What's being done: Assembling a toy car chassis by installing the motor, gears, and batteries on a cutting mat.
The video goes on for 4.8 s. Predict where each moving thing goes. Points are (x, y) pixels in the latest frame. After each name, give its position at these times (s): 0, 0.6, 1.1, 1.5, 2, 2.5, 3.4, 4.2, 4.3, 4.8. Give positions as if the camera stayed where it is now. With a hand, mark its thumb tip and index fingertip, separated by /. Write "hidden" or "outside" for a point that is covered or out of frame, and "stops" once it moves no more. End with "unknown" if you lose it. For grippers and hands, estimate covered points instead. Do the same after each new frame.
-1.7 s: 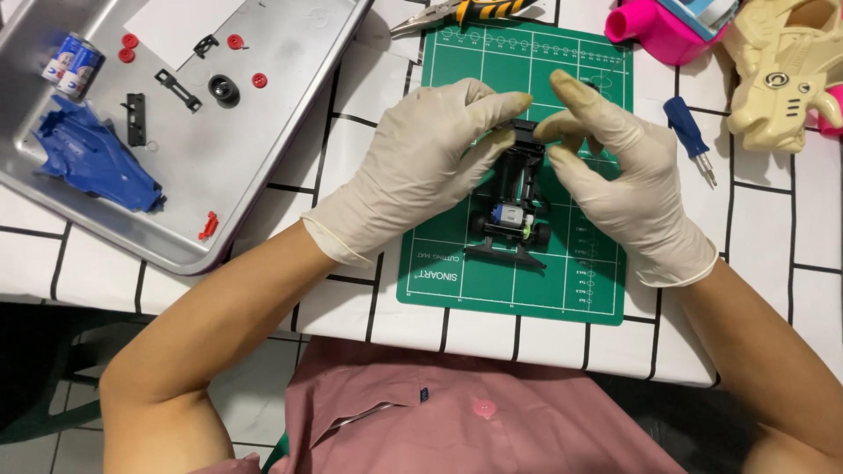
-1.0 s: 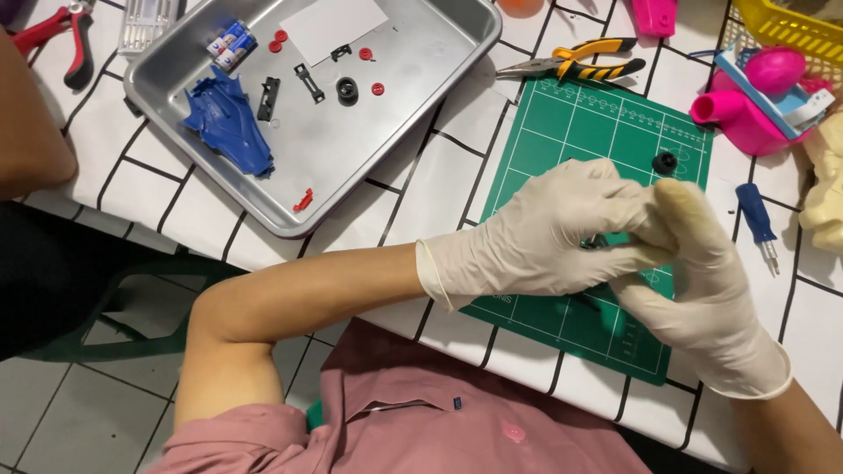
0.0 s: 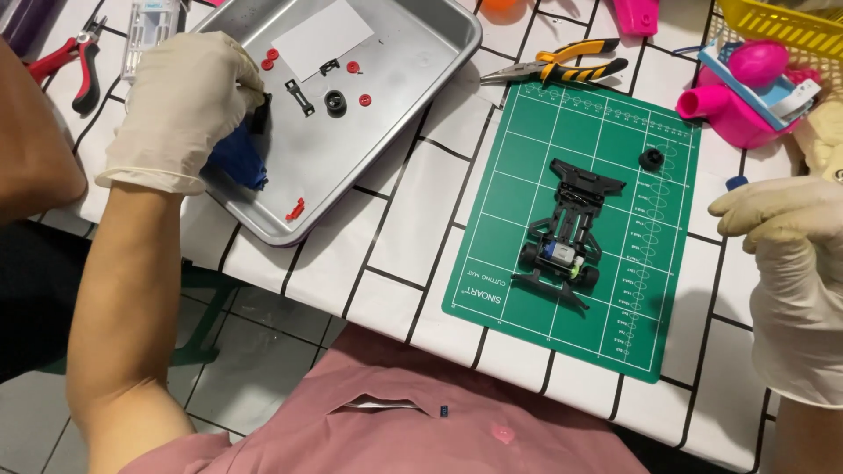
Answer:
black toy car chassis with motor: (569, 234) (569, 234) (569, 234) (569, 234) (569, 234) (569, 234) (592, 230) (584, 230) stops
black plastic gear cover plate: (261, 113) (648, 242) (627, 211) (623, 216) (625, 209) (630, 180) (607, 181) (599, 182) stops
left hand: (237, 91)/(254, 88) (636, 213)/(638, 219) (623, 199)/(625, 178) (625, 197)/(618, 199) (626, 193)/(621, 194) (608, 175)/(631, 126) (578, 183)/(597, 160) (572, 185)/(587, 177) (571, 183)/(586, 177) (567, 187)/(581, 180)
right hand: (792, 236)/(756, 256) (665, 215)/(685, 203) (611, 217)/(644, 204) (614, 213)/(643, 209) (622, 194)/(651, 201) (634, 182)/(652, 172) (620, 190)/(628, 182) (604, 195)/(612, 191) stops

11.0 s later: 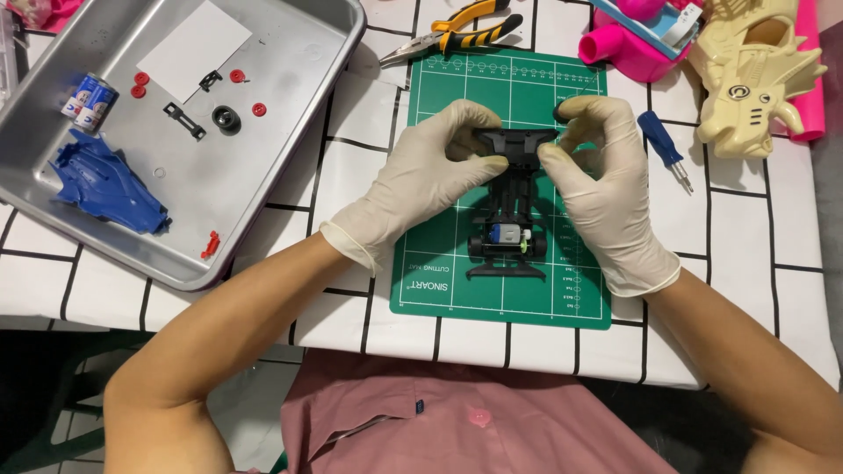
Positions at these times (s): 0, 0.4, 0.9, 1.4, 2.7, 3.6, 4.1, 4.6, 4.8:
right hand: (548, 146)/(565, 111) (538, 153)/(560, 90) (529, 167)/(542, 101) (528, 169)/(538, 104) (530, 152)/(538, 114) (574, 100)/(567, 90) (599, 135)/(584, 134) (600, 149)/(561, 149) (597, 149)/(557, 150)

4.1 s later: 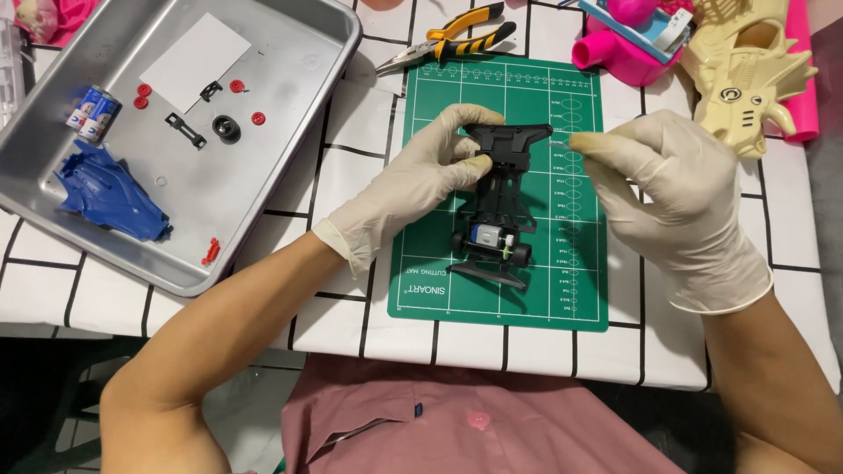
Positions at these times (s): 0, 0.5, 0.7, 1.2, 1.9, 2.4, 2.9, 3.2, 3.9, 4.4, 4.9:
black toy car chassis with motor: (498, 200) (497, 202) (497, 202) (495, 206) (500, 200) (510, 190) (509, 186) (511, 188) stops
black wheel with metal axle: hidden hidden hidden hidden (584, 172) (584, 150) (574, 152) (567, 154) (558, 154) stops
left hand: (484, 167)/(499, 128) (486, 164)/(500, 129) (489, 166)/(501, 132) (489, 168)/(507, 130) (492, 167)/(502, 116) (490, 166)/(493, 122) (493, 165)/(493, 140) (495, 168)/(492, 146) (497, 171)/(499, 144) stops
right hand: (594, 139)/(579, 137) (595, 152)/(556, 153) (592, 152)/(553, 154) (555, 170)/(551, 167) (563, 192)/(569, 152) (575, 170)/(583, 133) (569, 169)/(580, 133) (565, 169)/(574, 135) (560, 172)/(574, 137) (559, 173)/(574, 138) (563, 164)/(566, 140)

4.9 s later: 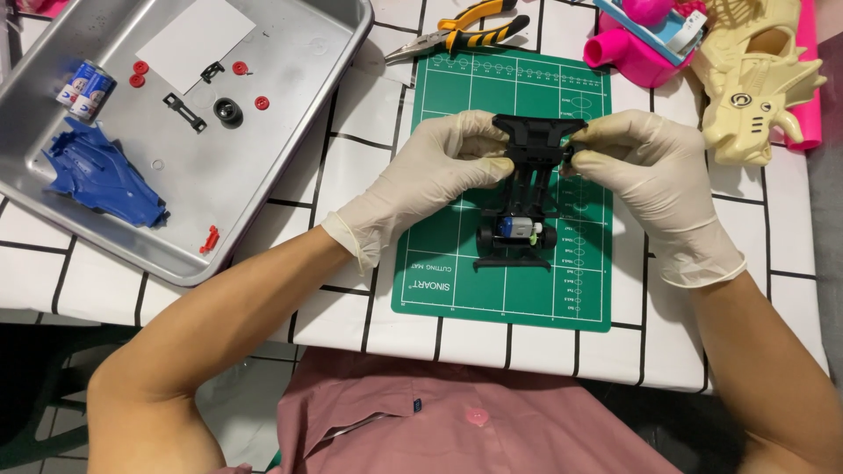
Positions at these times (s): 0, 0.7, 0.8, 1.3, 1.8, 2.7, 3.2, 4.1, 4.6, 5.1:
black toy car chassis with motor: (527, 190) (530, 189) (529, 189) (530, 189) (536, 190) (547, 188) (553, 183) (550, 185) (552, 186) (546, 191)
black plastic gear cover plate: (535, 150) (538, 151) (538, 151) (537, 150) (544, 149) (554, 149) (558, 143) (555, 146) (558, 148) (550, 153)
black wheel with metal axle: (572, 157) (574, 154) (573, 154) (573, 148) hidden hidden hidden (596, 145) (599, 146) (592, 149)
black wheel: (228, 112) (228, 112) (228, 112) (228, 112) (228, 112) (505, 165) (524, 133) (518, 147) (514, 148) (510, 152)
left hand: (512, 168)/(515, 142) (513, 170)/(519, 142) (512, 169)/(518, 142) (512, 167)/(520, 139) (479, 163)/(466, 69) (504, 184)/(515, 142) (526, 134)/(527, 110) (519, 141)/(527, 126) (520, 149)/(520, 130) (519, 158)/(515, 133)

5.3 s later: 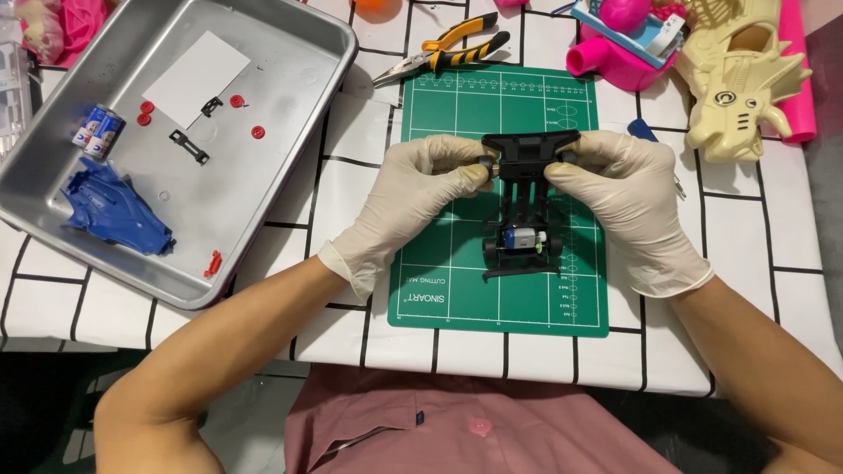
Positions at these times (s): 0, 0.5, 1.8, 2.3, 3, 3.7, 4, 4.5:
black toy car chassis with motor: (524, 201) (523, 203) (518, 205) (516, 206) (518, 198) (513, 202) (512, 202) (503, 203)
black wheel with metal axle: (566, 158) (564, 159) (558, 162) (557, 162) (564, 155) (562, 160) (559, 161) (548, 168)

